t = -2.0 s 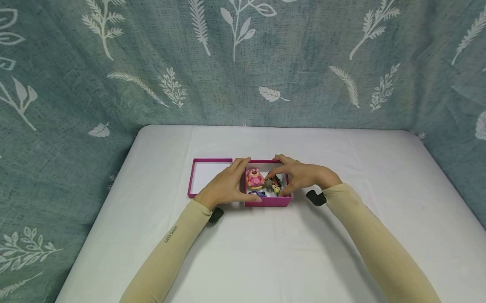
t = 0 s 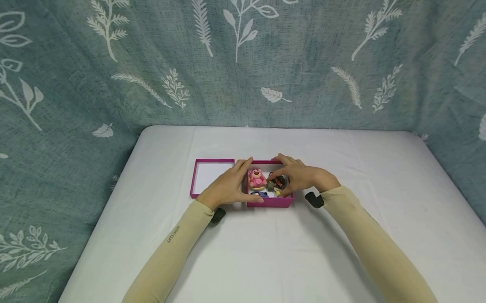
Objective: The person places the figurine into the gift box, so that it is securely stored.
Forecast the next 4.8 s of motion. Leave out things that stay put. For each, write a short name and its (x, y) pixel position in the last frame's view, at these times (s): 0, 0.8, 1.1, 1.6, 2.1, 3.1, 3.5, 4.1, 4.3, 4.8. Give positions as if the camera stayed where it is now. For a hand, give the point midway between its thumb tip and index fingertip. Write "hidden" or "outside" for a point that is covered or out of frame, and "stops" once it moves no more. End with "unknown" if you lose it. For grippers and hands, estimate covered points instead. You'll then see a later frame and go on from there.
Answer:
left hand: (263, 177) (244, 164) (225, 168) (212, 172) (205, 175) (205, 176) (205, 178) (205, 176) (206, 173) (204, 162)
right hand: (278, 187) (275, 181) (262, 181) (239, 188) (238, 191) (238, 188) (238, 188) (238, 186) (238, 184) (239, 178)

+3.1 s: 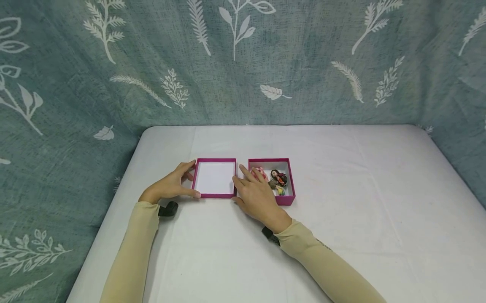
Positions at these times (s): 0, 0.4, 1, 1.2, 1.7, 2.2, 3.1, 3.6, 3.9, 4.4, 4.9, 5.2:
magenta gift box lid: (215, 178) (215, 178) (215, 175) (214, 173) (213, 168) (235, 159) (272, 149) (278, 141) (280, 140) (284, 140) (286, 144) (283, 150)
left hand: (206, 176) (206, 177) (206, 176) (207, 172) (204, 161) (225, 153) (258, 150) (262, 151) (264, 159) (263, 153) (265, 154) (263, 157)
right hand: (239, 187) (239, 187) (239, 184) (239, 183) (239, 177) (263, 168) (298, 155) (305, 148) (311, 145) (312, 147) (312, 149) (309, 151)

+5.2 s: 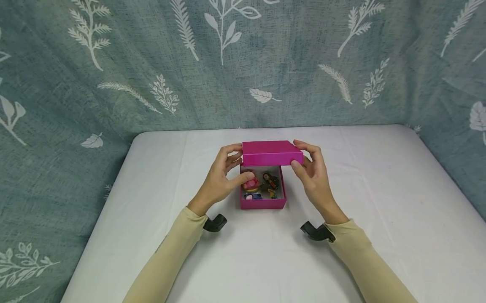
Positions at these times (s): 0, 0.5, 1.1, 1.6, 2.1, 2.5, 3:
magenta gift box lid: (271, 153) (267, 157) (267, 160) (264, 167) (262, 175) (263, 180) (262, 183)
left hand: (253, 160) (257, 163) (258, 167) (258, 171) (257, 177) (257, 182) (255, 183)
right hand: (298, 154) (289, 160) (285, 163) (278, 171) (275, 182) (276, 187) (275, 187)

